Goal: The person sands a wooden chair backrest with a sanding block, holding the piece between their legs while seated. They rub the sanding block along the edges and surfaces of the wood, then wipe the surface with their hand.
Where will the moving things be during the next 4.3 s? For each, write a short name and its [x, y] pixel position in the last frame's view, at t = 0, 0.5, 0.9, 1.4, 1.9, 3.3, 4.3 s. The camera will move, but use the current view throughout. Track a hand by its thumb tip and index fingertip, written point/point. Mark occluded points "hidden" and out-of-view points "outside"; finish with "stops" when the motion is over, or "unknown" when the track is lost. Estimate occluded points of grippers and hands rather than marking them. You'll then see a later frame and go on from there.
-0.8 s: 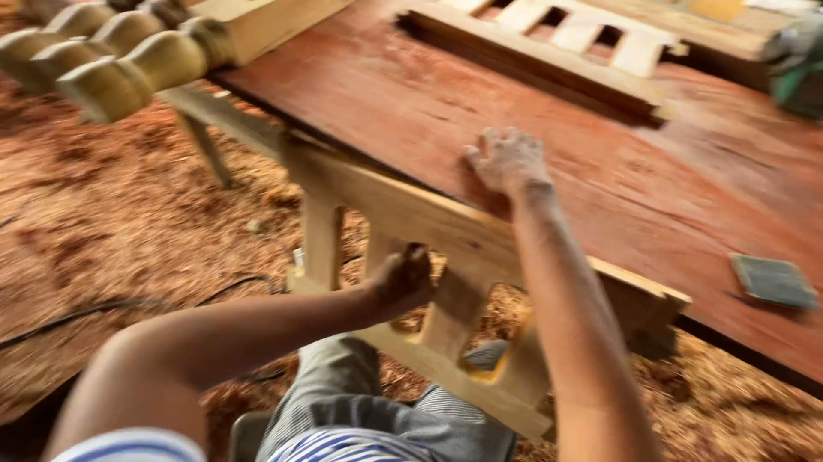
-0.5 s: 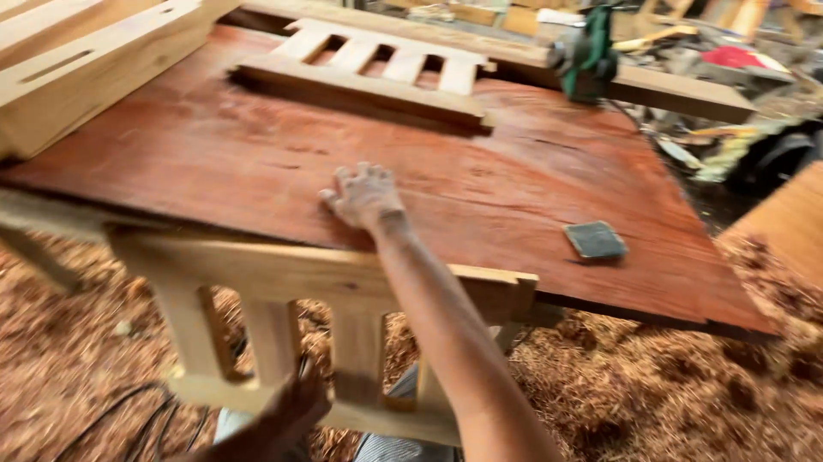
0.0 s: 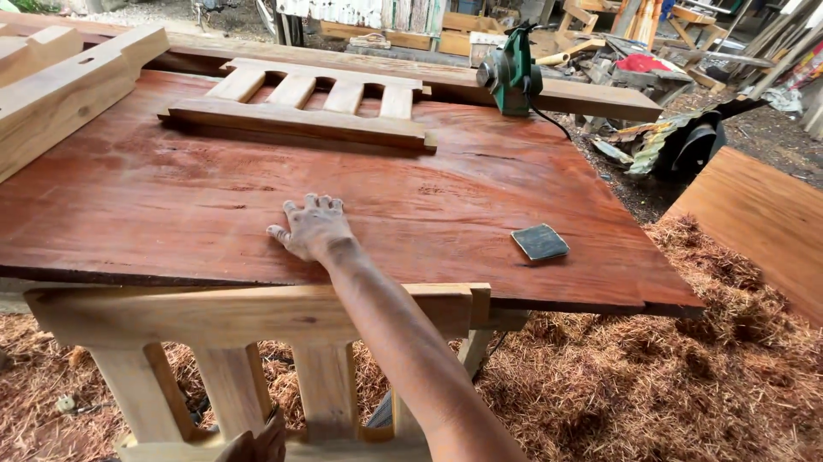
small dark sanding block: [273, 418] [255, 351] [273, 411] [262, 417] [259, 400] [250, 344] [282, 419]
left hand: [278, 439]/[280, 426] [262, 390]/[261, 375] [284, 443]/[288, 418] [260, 456]/[257, 452] [253, 439]/[248, 438] [254, 388]/[253, 383] [281, 448]/[290, 432]
right hand: [269, 231]/[290, 205] [270, 229]/[290, 205] [269, 227]/[287, 206] [263, 226]/[283, 200] [265, 227]/[282, 201] [260, 225]/[280, 200] outside/[259, 457]

